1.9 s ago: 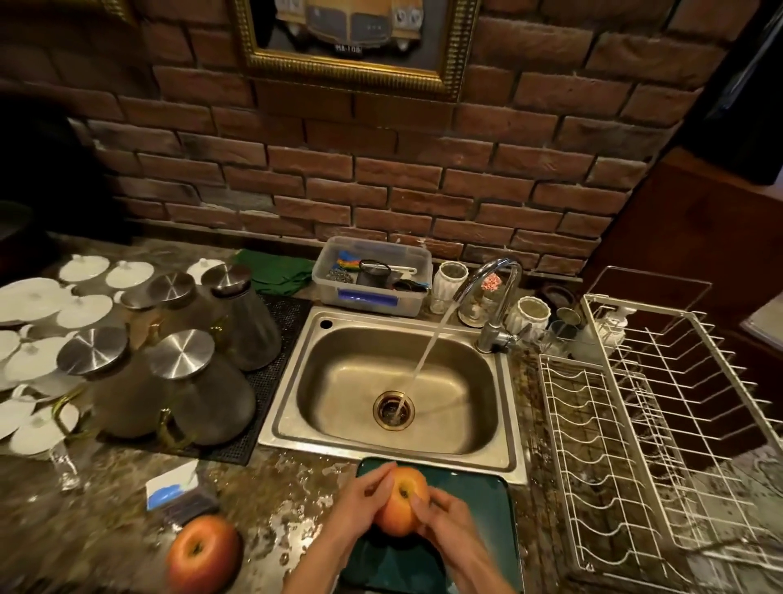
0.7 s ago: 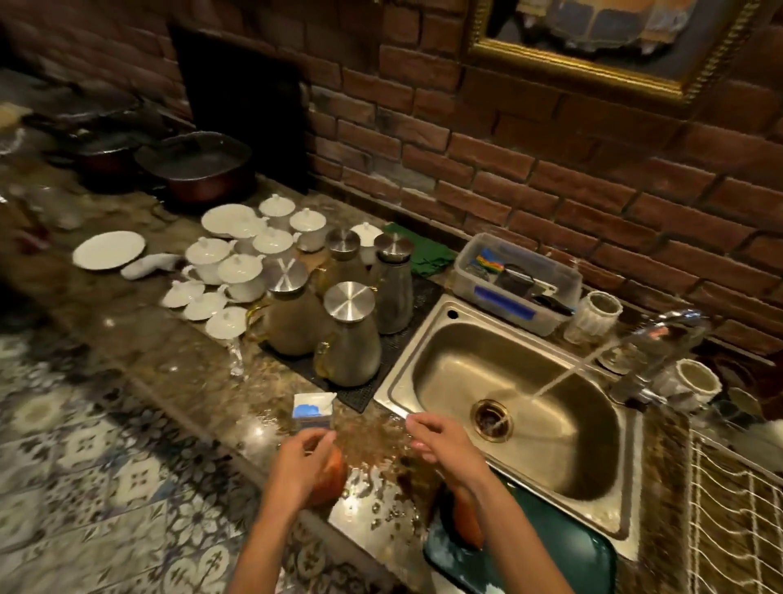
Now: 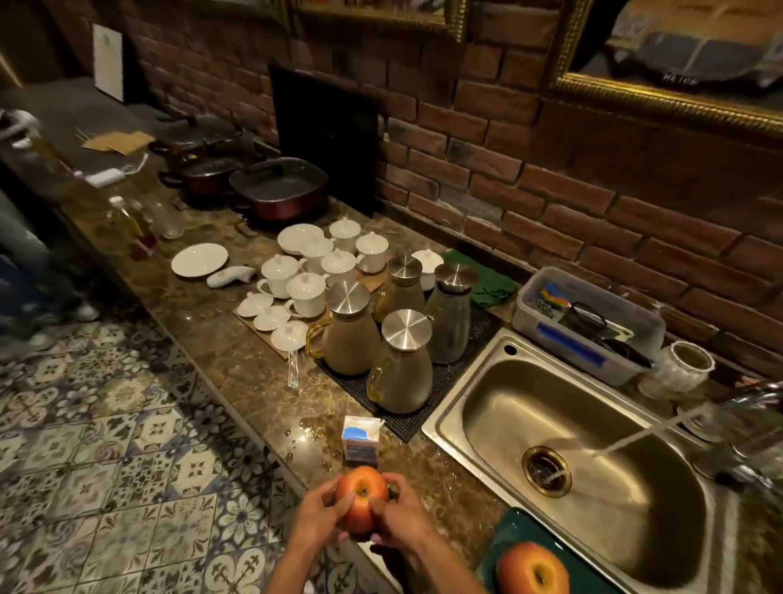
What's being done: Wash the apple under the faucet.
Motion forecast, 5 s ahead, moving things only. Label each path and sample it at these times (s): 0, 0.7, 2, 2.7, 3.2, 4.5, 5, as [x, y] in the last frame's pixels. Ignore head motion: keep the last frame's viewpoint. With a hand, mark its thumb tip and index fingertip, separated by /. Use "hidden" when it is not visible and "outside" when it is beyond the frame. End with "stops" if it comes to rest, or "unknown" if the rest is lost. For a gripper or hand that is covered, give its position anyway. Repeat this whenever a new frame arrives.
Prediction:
red-yellow apple: [362, 498] [552, 463] [630, 460] [619, 465] [623, 462] [606, 467] [617, 471]
left hand: [354, 504]/[344, 483] [554, 456]/[544, 435] [649, 415]/[644, 433] [637, 435]/[641, 420] [630, 418]/[631, 428] [620, 426]/[623, 452] [640, 432]/[647, 428]
right hand: [370, 508]/[374, 484] [574, 465]/[575, 441] [649, 443]/[652, 430] [647, 437]/[619, 437] [644, 433]/[649, 431] [631, 444]/[632, 436] [644, 436]/[620, 439]

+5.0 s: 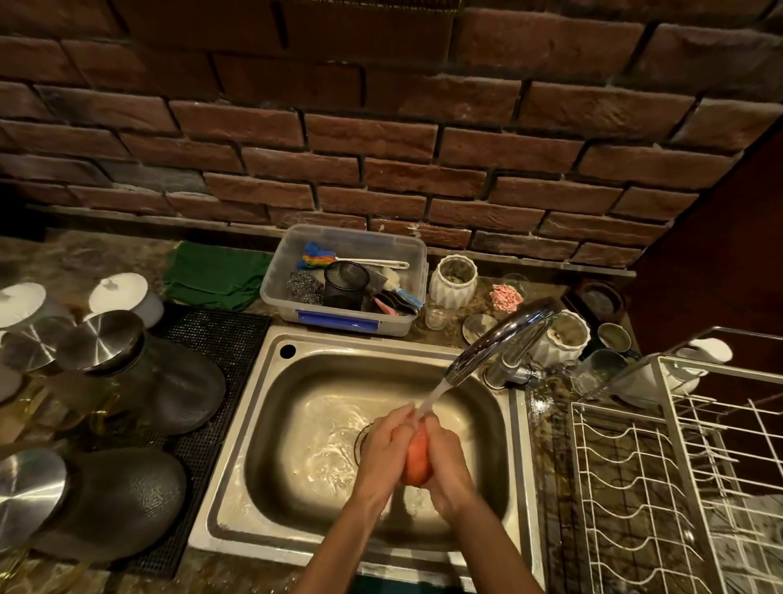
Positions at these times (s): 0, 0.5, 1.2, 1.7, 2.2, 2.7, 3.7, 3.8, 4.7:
left hand: [412, 415]/[421, 401] [402, 413]/[410, 414] [411, 410]/[411, 400] [398, 417]/[409, 404] [406, 410]/[415, 417] [423, 431]/[414, 407] [399, 413]/[418, 427] [400, 412]/[415, 419] [392, 410]/[404, 425]
right hand: [420, 413]/[403, 423] [423, 410]/[410, 415] [426, 409]/[412, 410] [430, 416]/[414, 419] [429, 427]/[428, 411] [428, 421]/[406, 429] [403, 435]/[422, 412] [408, 420]/[419, 406] [419, 431]/[420, 416]

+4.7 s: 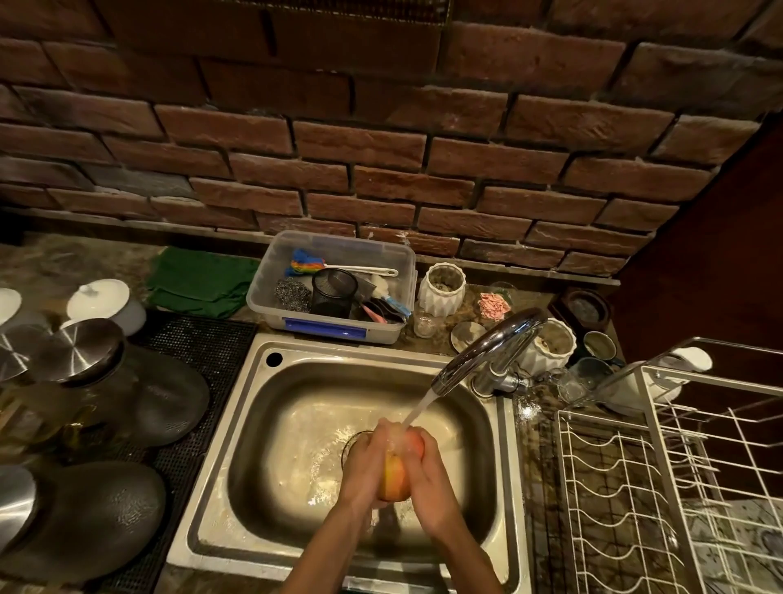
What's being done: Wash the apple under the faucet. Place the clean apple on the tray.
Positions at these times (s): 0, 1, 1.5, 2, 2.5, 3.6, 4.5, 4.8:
red-yellow apple: [398, 465] [400, 509] [423, 528] outside outside stops
left hand: [380, 420]/[392, 435] [392, 484]/[400, 492] [416, 511]/[421, 517] outside outside [340, 582]/[348, 548] [389, 467]/[355, 397] [395, 459]/[364, 392]
right hand: [406, 441]/[407, 425] [409, 485]/[406, 488] [442, 506]/[438, 514] outside outside outside [475, 433]/[518, 396] [497, 400]/[539, 393]

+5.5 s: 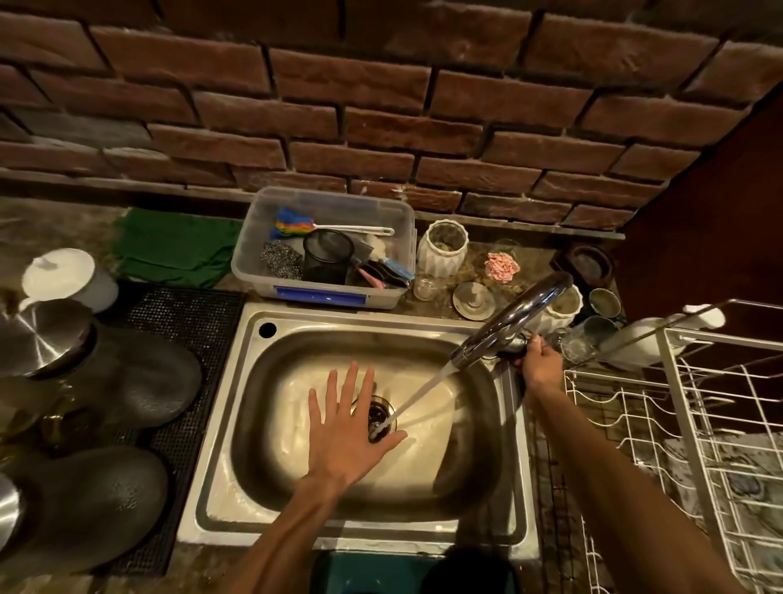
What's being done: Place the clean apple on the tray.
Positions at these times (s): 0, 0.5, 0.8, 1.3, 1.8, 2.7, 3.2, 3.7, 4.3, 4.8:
dark green tray: [414, 576] [414, 576] [414, 576] [414, 576] [414, 576] [414, 576] [414, 590] [413, 590] [412, 559] [452, 532]
left hand: [404, 431]/[365, 368] [402, 445]/[360, 378] [401, 448]/[357, 380] [393, 457]/[352, 388] [389, 484]/[356, 425] outside outside outside outside/[264, 572] unknown
right hand: [536, 338]/[520, 348] [536, 338]/[527, 355] [535, 338]/[534, 353] [523, 365]/[530, 359] [494, 433]/[509, 417] outside outside outside outside unknown

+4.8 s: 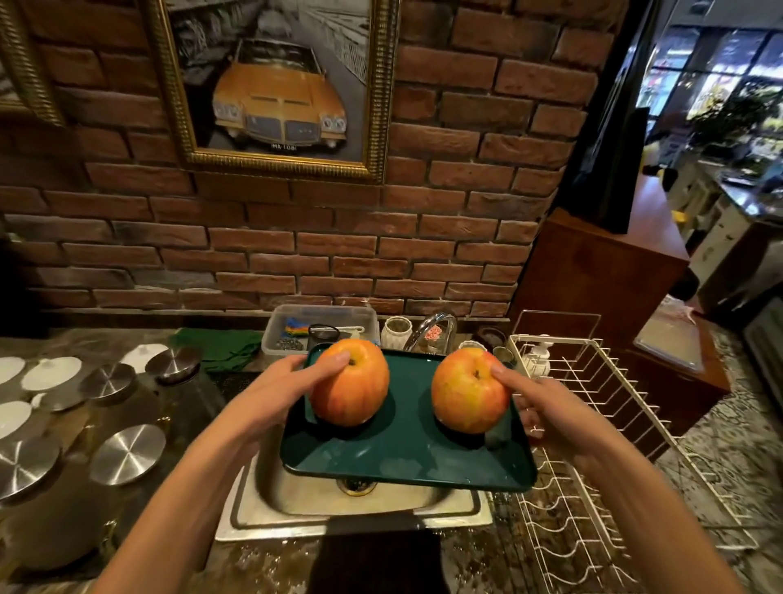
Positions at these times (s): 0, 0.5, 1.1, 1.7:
red-orange apple: [349, 382] [469, 351] [569, 363] [556, 382]
red-yellow apple: [470, 391] [586, 360] [660, 368] [646, 385]
dark green tray: [409, 419] [506, 391] [577, 399] [568, 419]
left hand: [345, 354]/[341, 356] [498, 317]/[439, 322] [605, 338]/[561, 343] [593, 355]/[523, 353]
right hand: [497, 372]/[489, 394] [628, 342]/[613, 369] [708, 342]/[671, 360] [690, 357]/[657, 373]

